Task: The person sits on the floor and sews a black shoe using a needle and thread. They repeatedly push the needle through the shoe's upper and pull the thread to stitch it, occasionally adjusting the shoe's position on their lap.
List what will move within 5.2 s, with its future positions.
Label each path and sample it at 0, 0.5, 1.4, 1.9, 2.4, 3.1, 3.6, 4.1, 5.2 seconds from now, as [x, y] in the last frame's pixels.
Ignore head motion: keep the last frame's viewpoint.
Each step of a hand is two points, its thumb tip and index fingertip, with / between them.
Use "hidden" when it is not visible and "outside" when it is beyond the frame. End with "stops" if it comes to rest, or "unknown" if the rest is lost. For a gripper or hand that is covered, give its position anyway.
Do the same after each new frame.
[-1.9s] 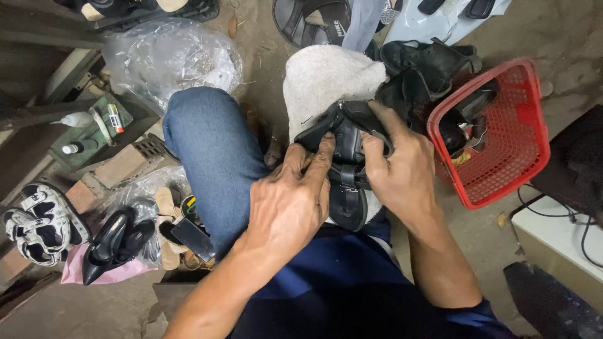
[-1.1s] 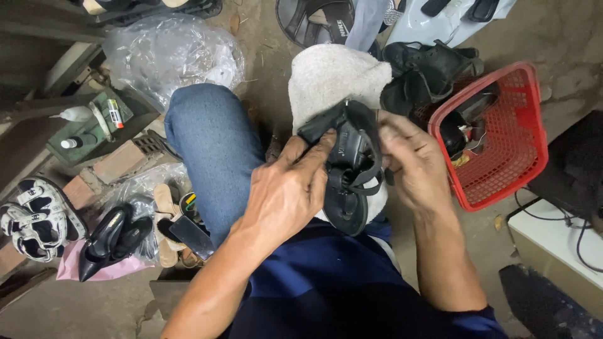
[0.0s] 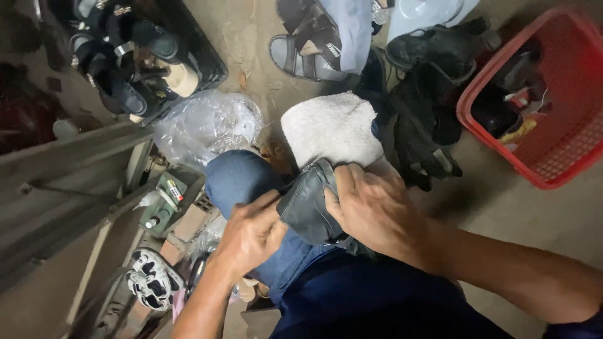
black leather sandal: [313, 205] [316, 196] [324, 195] [323, 194] [322, 190] [264, 222] [282, 257] [272, 269] [277, 257]
left hand: [283, 216]/[289, 225] [288, 206]/[270, 223] [282, 205]/[307, 169] [283, 196]/[316, 163] [309, 182]/[331, 165] [268, 238]/[259, 209] [260, 251]/[255, 240] [260, 254]/[257, 247] [269, 245]/[269, 239]
right hand: [324, 191]/[342, 188] [330, 185]/[351, 185] [335, 181]/[354, 181] [334, 181]/[354, 185] [336, 182]/[356, 187] [289, 234]/[293, 206] [401, 178]/[412, 171] [285, 247]/[263, 223] [310, 235]/[297, 223]

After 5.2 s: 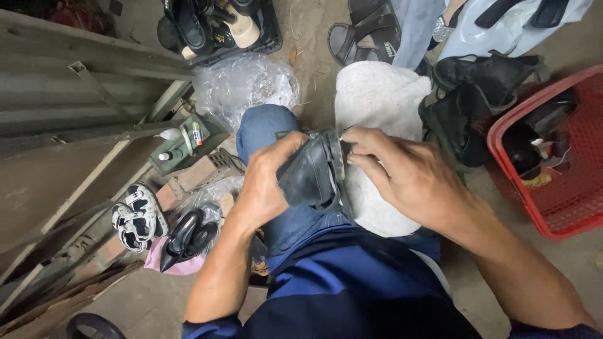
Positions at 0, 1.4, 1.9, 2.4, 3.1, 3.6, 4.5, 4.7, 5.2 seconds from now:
black leather sandal: [315, 175] [304, 140] [302, 147] [295, 152] [298, 155] [311, 139] [325, 135] [331, 138] [356, 148]
stitching awl with wooden handle: hidden hidden hidden hidden hidden hidden [337, 207] [328, 214] [333, 191]
black sewing thread: hidden [328, 98] hidden hidden hidden [342, 99] [381, 117] [390, 121] hidden
left hand: [309, 165]/[311, 158] [296, 132]/[294, 137] [295, 140]/[292, 141] [290, 139]/[279, 146] [263, 173]/[258, 180] [328, 165]/[313, 141] [358, 189]/[358, 170] [345, 190]/[346, 165] [345, 146]/[340, 131]
right hand: [353, 162]/[350, 141] [347, 105]/[329, 106] [325, 147]/[294, 94] [313, 152]/[293, 116] [313, 147]/[299, 115] [383, 108]/[378, 114] [344, 156]/[350, 122] [371, 127]/[373, 126] [385, 139]/[382, 140]

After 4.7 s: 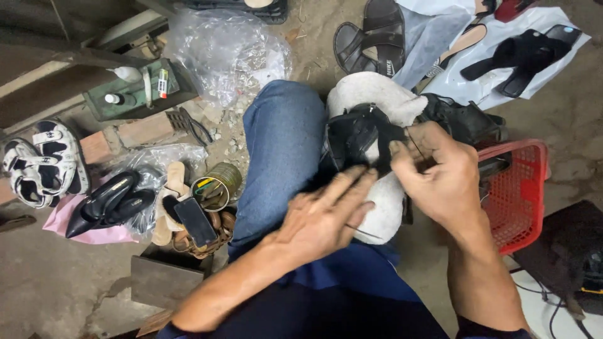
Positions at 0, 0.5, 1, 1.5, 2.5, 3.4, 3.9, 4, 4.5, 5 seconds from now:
black leather sandal: [360, 146] [378, 162] [392, 163] [402, 163] [394, 172] [396, 171] [396, 172] [394, 172] [395, 173] [389, 170]
stitching awl with wooden handle: [343, 224] [350, 200] [357, 179] [363, 158] [333, 165] [345, 164] [351, 163] [350, 164] [362, 175] [353, 183]
black sewing thread: [415, 146] hidden hidden hidden hidden [443, 169] stops
left hand: [367, 204]/[375, 179] [367, 158]/[364, 141] [366, 164]/[367, 156] [377, 166]/[374, 163] [361, 165]/[366, 162] [374, 168]/[374, 164] [364, 159]/[375, 147] [361, 161]/[373, 148] [364, 175]/[377, 163] [357, 179]/[364, 175]
right hand: [399, 147]/[402, 147] [412, 163]/[407, 163] [425, 163]/[421, 162] [432, 167]/[424, 171] [429, 171]/[420, 170] stops

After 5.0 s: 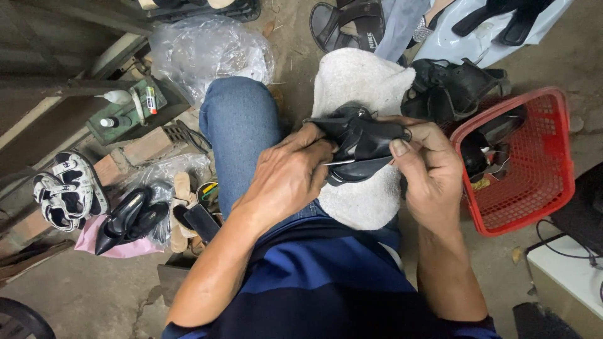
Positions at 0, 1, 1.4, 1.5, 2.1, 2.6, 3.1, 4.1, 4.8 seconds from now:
black leather sandal: [354, 145] [346, 152] [349, 152] [349, 151] [350, 147] [354, 144] [354, 145] [293, 145] [303, 127]
stitching awl with wooden handle: [322, 165] [326, 160] [333, 168] [334, 172] [327, 169] [329, 160] [319, 159] [219, 167] [276, 157]
black sewing thread: [407, 135] [388, 144] [391, 144] [392, 144] [397, 141] [401, 139] [402, 141] [358, 129] [349, 82]
left hand: [324, 160]/[334, 155] [335, 154]/[325, 159] [335, 160]/[333, 159] [332, 155]/[333, 151] [329, 135]/[338, 129] [334, 130]/[344, 128] [331, 143]/[327, 145] [254, 178]/[252, 187] [196, 121]/[189, 114]
right hand: [395, 142]/[390, 142] [371, 149]/[369, 151] [375, 151]/[372, 152] [376, 152]/[372, 153] [387, 147]/[383, 150] [388, 146]/[387, 152] [388, 148]/[386, 150] [380, 144]/[375, 138] [322, 132]/[330, 135]

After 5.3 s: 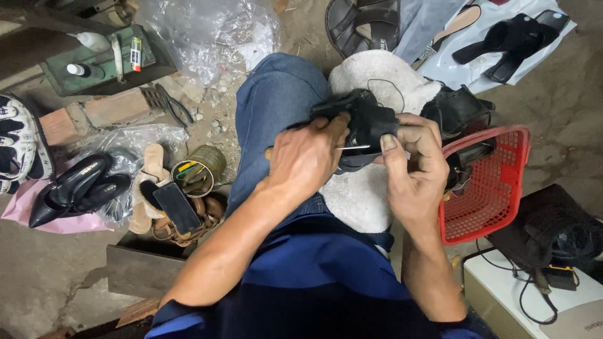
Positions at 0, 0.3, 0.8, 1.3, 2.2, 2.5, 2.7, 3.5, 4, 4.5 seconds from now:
black leather sandal: [358, 127] [358, 127] [359, 127] [360, 134] [357, 138] [331, 148] [327, 146] [358, 140] [366, 141] [347, 145]
stitching awl with wooden handle: [334, 149] [335, 160] [323, 160] [326, 136] [329, 179] [297, 162] [274, 166] [335, 171] [357, 161] hidden
black sewing thread: [391, 87] [391, 87] [391, 87] [391, 87] [391, 87] [364, 110] [369, 135] [386, 121] [367, 128] [379, 129]
left hand: [341, 133]/[342, 135] [342, 142]/[338, 147] [338, 136]/[344, 133] [333, 111]/[333, 114] [338, 143]/[337, 149] [309, 163]/[305, 165] [287, 171]/[291, 163] [347, 151]/[333, 158] [377, 141]/[380, 149] [364, 194]/[348, 166]
right hand: [385, 137]/[384, 144] [386, 133]/[385, 143] [385, 136]/[383, 138] [388, 140]/[385, 139] [380, 149]/[382, 154] [383, 131]/[372, 93] [370, 158]/[359, 155] [477, 78]/[474, 100] [456, 88]/[453, 106] [480, 97]/[466, 117]

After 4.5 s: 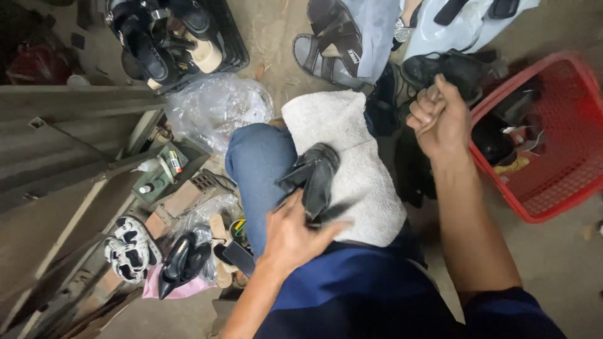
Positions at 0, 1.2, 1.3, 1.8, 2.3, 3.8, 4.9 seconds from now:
black leather sandal: [313, 181] [362, 215] [358, 216] [333, 220] [350, 227] [353, 236] [368, 216]
black sewing thread: [360, 143] [379, 161] stops
left hand: [340, 221]/[317, 200] [261, 197]/[259, 182] [253, 202]/[252, 180] [296, 236]/[306, 211] [294, 214]/[305, 192] [247, 242]/[273, 218] [324, 216]/[337, 195]
right hand: [437, 74]/[435, 98] [391, 193]/[377, 189] [383, 192]/[368, 189] [348, 216]/[340, 198] [368, 198]/[359, 197] [378, 191]/[369, 187] [366, 190]/[393, 203]

